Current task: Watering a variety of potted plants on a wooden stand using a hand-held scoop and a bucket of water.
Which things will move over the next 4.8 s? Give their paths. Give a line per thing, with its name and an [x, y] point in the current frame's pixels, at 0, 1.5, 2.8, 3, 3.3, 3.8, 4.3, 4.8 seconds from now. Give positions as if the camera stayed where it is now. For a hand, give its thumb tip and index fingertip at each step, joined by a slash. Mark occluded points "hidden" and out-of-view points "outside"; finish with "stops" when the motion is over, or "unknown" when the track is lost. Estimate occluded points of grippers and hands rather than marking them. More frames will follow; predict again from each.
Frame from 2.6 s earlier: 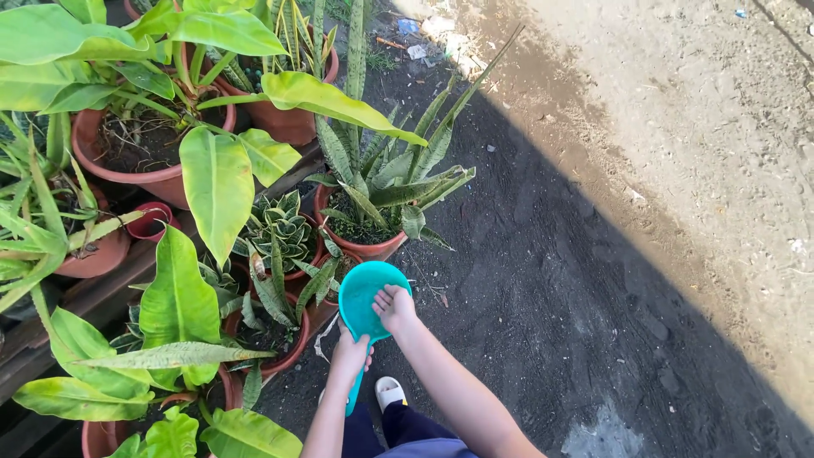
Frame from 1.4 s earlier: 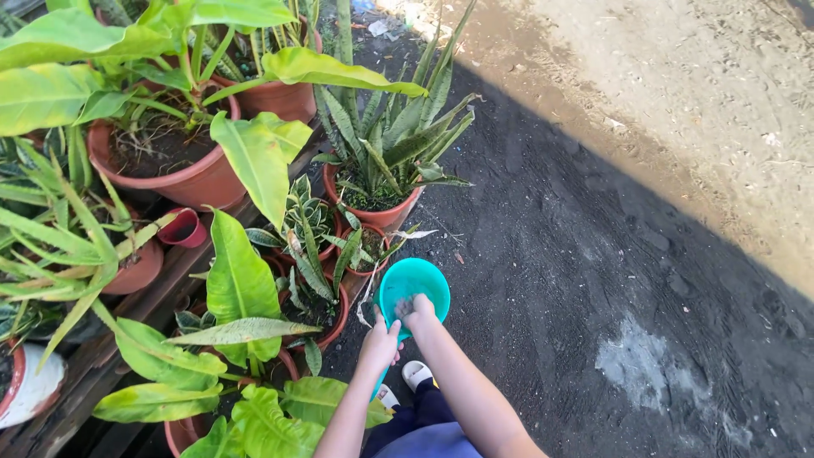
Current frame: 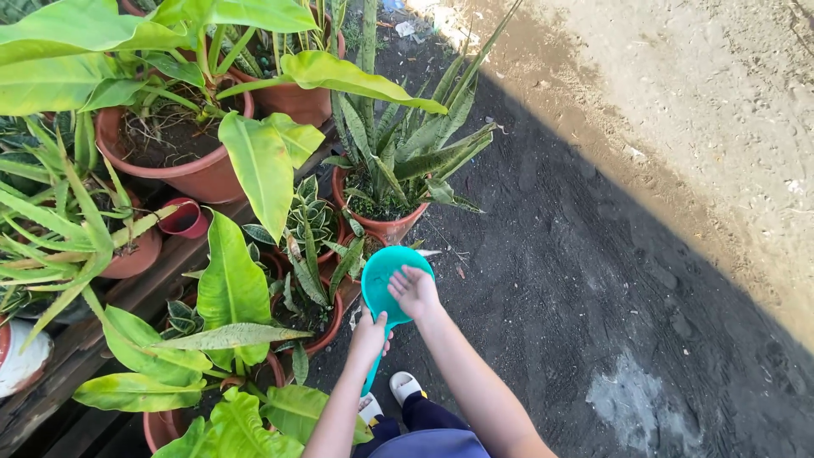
teal plastic water scoop: [394, 289] [406, 291] [410, 297] [396, 297] [392, 289] [412, 299] [398, 298] [406, 295]
left hand: [384, 311]/[365, 299] [392, 313]/[376, 297] [397, 319]/[378, 302] [390, 316]/[383, 307] [385, 309]/[373, 297] [397, 322]/[380, 303] [388, 317]/[369, 301] [392, 318]/[375, 298]
right hand: [408, 264]/[403, 261] [417, 287]/[412, 281] [418, 297]/[412, 290] [425, 259]/[416, 254] [423, 224]/[419, 218] [419, 299]/[415, 298] [427, 225]/[425, 223] [417, 291]/[417, 288]

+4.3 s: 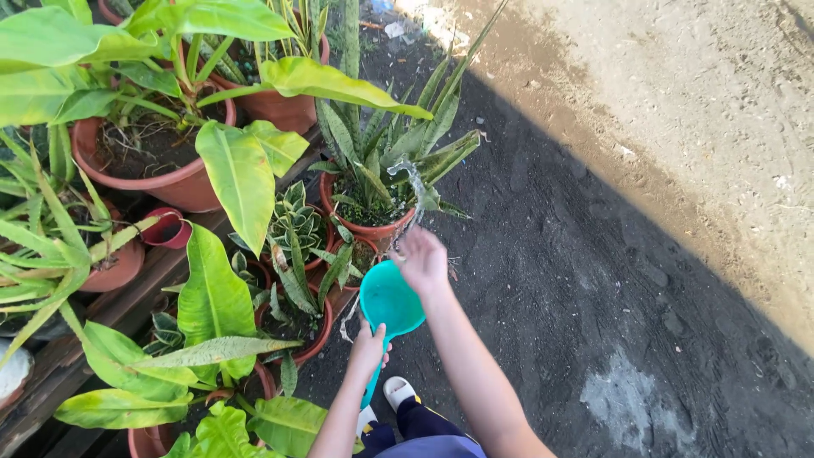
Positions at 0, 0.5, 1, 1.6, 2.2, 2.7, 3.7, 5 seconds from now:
teal plastic water scoop: [390, 303] [399, 300] [388, 298] [390, 288] [396, 298] [381, 280] stops
left hand: [381, 322]/[362, 307] [384, 324]/[368, 303] [373, 318]/[356, 302] [378, 313]/[360, 298] [388, 321]/[372, 304] [383, 308]/[360, 287] [384, 317]/[355, 290] [386, 318]/[359, 298]
right hand: [418, 229]/[416, 228] [411, 294]/[410, 291] [444, 181]/[424, 165] [402, 279]/[394, 281] [411, 283]/[400, 276] [405, 237]/[396, 226] [425, 201]/[408, 189] [430, 186]/[409, 174]

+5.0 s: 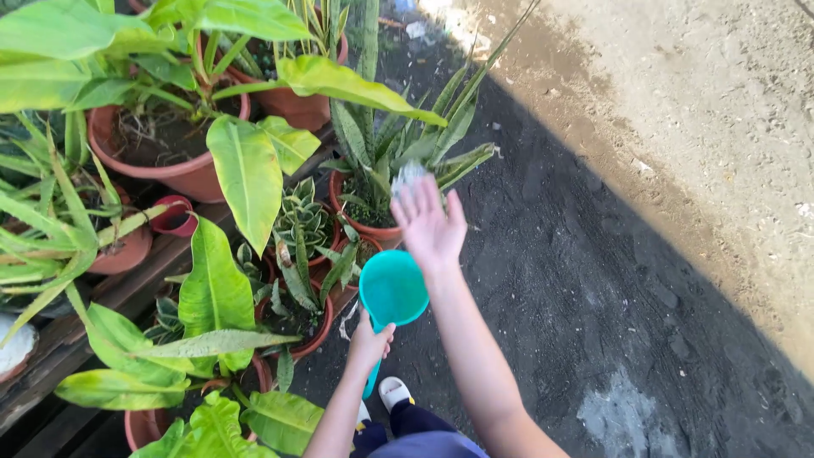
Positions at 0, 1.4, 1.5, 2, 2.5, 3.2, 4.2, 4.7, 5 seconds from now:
teal plastic water scoop: [390, 294] [390, 293] [393, 289] [389, 283] [390, 286] [368, 298] [294, 352] [291, 353] [314, 345]
left hand: [392, 327]/[366, 304] [391, 327]/[361, 299] [391, 321]/[358, 294] [385, 322]/[360, 287] [388, 326]/[362, 293] [369, 335]/[340, 311] [307, 395]/[277, 379] [301, 397]/[266, 378] [318, 389]/[280, 357]
right hand: [447, 199]/[427, 185] [434, 223]/[425, 208] [453, 211]/[440, 192] [400, 276]/[396, 276] [403, 271]/[393, 266] [379, 275]/[374, 275] [299, 318]/[304, 317] [301, 322]/[305, 320] [330, 323]/[326, 319]

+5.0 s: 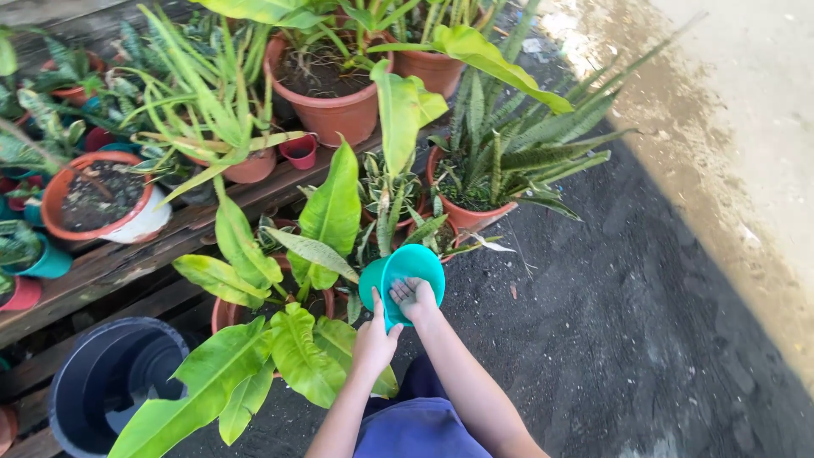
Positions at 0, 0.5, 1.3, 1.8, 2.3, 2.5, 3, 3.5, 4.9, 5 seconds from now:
teal plastic water scoop: [406, 286] [479, 274] [485, 250] [493, 262] [487, 249] [476, 238] [493, 255] [481, 268] [492, 267] [485, 266]
left hand: [400, 326]/[374, 288] [465, 313]/[452, 270] [478, 283]/[452, 250] [481, 301]/[471, 257] [485, 285]/[461, 252] [475, 274]/[446, 247] [480, 293]/[465, 252] [478, 296]/[454, 263] stops
right hand: [409, 281]/[406, 277] [470, 278]/[460, 274] [496, 247]/[489, 242] [481, 266]/[475, 259] [555, 199]/[544, 181] [533, 220]/[524, 208] [487, 255]/[479, 252] [547, 210]/[531, 197] [501, 256]/[494, 243] [556, 196]/[545, 181]

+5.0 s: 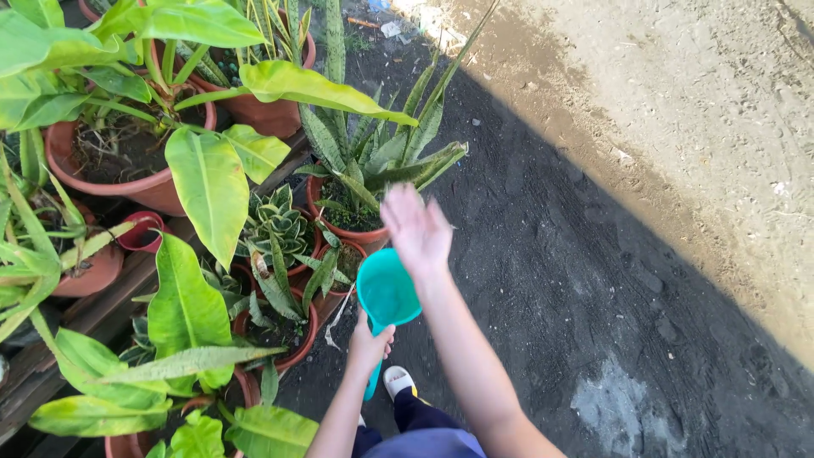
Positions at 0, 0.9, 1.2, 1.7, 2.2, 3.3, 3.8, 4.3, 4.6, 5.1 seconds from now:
teal plastic water scoop: [387, 293] [398, 291] [385, 285] [387, 276] [397, 286] [387, 287] [373, 295] [370, 281] [376, 285] [391, 287]
left hand: [392, 326]/[362, 298] [390, 329]/[370, 288] [386, 316]/[361, 293] [383, 315]/[359, 279] [389, 324]/[368, 282] [381, 327]/[365, 281] [369, 329]/[343, 298] [368, 320]/[343, 289] [377, 326]/[358, 285] [388, 331]/[365, 293]
right hand: [423, 210]/[408, 197] [372, 285]/[371, 294] [397, 190]/[382, 176] [372, 262]/[373, 269] [385, 281]/[384, 283] [376, 277]/[380, 288] [376, 209]/[356, 206] [381, 263]/[375, 257] [385, 283]/[381, 280] [399, 277]/[390, 271]

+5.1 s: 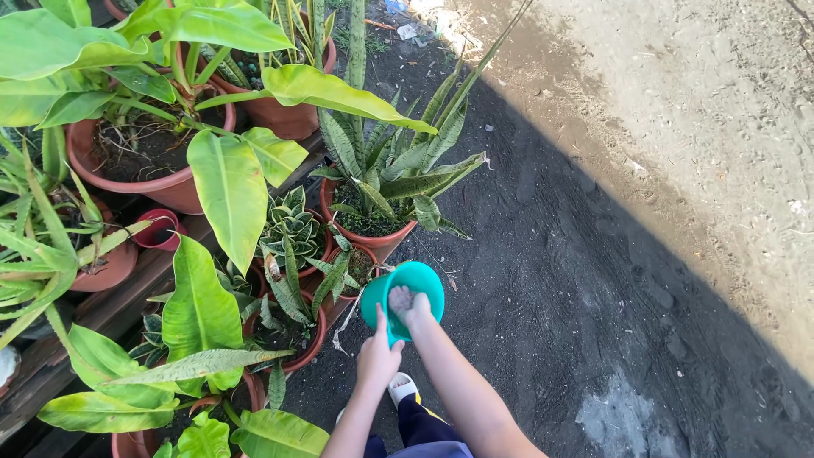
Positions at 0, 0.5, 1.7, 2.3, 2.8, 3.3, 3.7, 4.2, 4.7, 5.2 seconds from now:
teal plastic water scoop: [404, 300] [392, 287] [480, 320] [536, 283] [518, 236] [518, 216] [499, 227] [493, 218] [510, 222] [482, 226]
left hand: [401, 344]/[378, 305] [390, 328]/[365, 298] [475, 359]/[448, 324] [527, 310]/[502, 281] [515, 264]/[488, 241] [529, 244]/[498, 223] [515, 244]/[484, 239] [511, 245]/[476, 240] [523, 251]/[488, 235] [501, 249]/[466, 248]
right hand: [410, 289]/[402, 281] [423, 242]/[418, 232] [487, 309]/[486, 304] [521, 269]/[530, 281] [502, 237]/[495, 236] [476, 237]/[480, 239] [466, 191]/[463, 195] [473, 214]/[466, 219] [470, 239]/[472, 245] [438, 168]/[421, 177]

